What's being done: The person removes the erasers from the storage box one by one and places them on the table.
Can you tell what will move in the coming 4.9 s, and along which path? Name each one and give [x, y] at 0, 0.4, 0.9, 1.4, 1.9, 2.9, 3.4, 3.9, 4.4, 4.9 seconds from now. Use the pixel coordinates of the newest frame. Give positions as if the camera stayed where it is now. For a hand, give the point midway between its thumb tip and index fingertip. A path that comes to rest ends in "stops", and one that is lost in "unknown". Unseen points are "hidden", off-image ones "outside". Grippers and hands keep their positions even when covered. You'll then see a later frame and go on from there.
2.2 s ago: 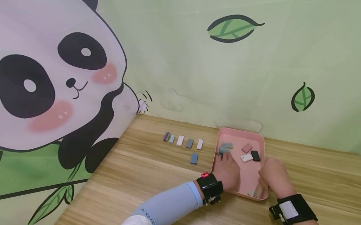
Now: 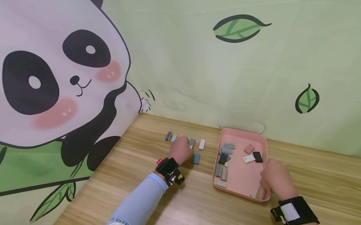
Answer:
pale green eraser: [221, 183] [221, 183] [221, 183] [221, 183] hidden hidden hidden [215, 149] [182, 136] hidden
left hand: [187, 148] [187, 149] [194, 143] [222, 164] [222, 173] [222, 174] [223, 175] [214, 148] [182, 135] [178, 145]

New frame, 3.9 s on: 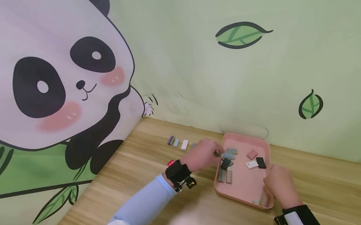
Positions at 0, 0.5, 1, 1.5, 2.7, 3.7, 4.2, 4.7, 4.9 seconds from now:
pale green eraser: [218, 154] [185, 140] hidden hidden [180, 156] stops
tan eraser: [229, 177] [229, 177] [229, 177] [229, 177] hidden hidden hidden hidden [216, 148]
left hand: [216, 153] [185, 139] [181, 149] [180, 151] [229, 162] [228, 168] [233, 175] [227, 165] [211, 149]

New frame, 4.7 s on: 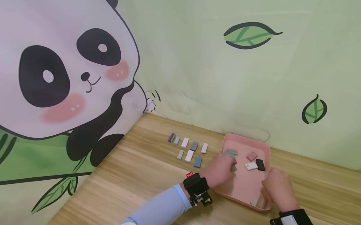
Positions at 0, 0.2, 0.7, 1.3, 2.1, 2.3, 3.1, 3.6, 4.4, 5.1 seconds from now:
tan eraser: hidden [218, 148] [183, 137] hidden hidden [172, 151] stops
black eraser: [225, 163] [225, 163] [225, 163] [225, 163] [225, 163] [225, 163] hidden hidden [226, 152] [167, 138]
left hand: [227, 165] [212, 148] [180, 136] [171, 146] [190, 136] [204, 139] [228, 165] [228, 163] [217, 152] [167, 138]

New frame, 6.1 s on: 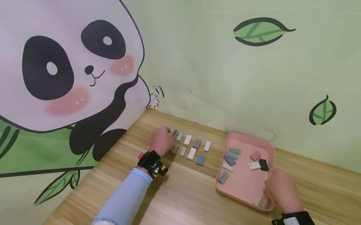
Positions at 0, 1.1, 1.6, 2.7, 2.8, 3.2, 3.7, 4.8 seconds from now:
tan eraser: [263, 202] [263, 202] [263, 202] hidden hidden hidden [285, 167] hidden
left hand: [173, 133] [218, 154] stops
right hand: [262, 179] [263, 180] [261, 174] [252, 184] [251, 185] [247, 183] [267, 160] [289, 172]

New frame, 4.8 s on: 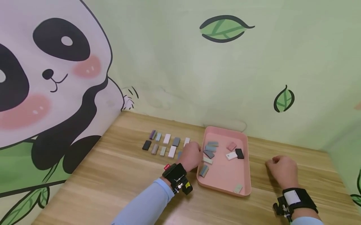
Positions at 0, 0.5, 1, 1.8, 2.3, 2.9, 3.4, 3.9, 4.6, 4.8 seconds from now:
pale green eraser: [239, 188] [239, 188] [239, 188] [234, 186] [233, 185] [242, 168] [283, 158] [284, 165] stops
right hand: [260, 157] [241, 156] [226, 178] [227, 180] [225, 181] [232, 163] [270, 153] [274, 160] [262, 149] [241, 143]

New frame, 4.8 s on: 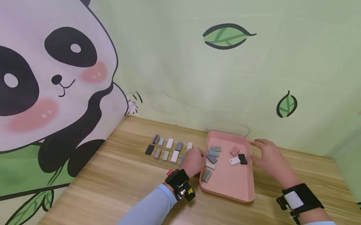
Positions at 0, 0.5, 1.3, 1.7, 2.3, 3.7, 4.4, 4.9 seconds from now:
white eraser with small mark: [234, 161] [232, 160] [231, 162] [227, 165] [226, 169] [303, 171] [300, 172] [300, 172]
right hand: [243, 147] [224, 155] [224, 159] [219, 161] [218, 164] [291, 166] [289, 168] [282, 155]

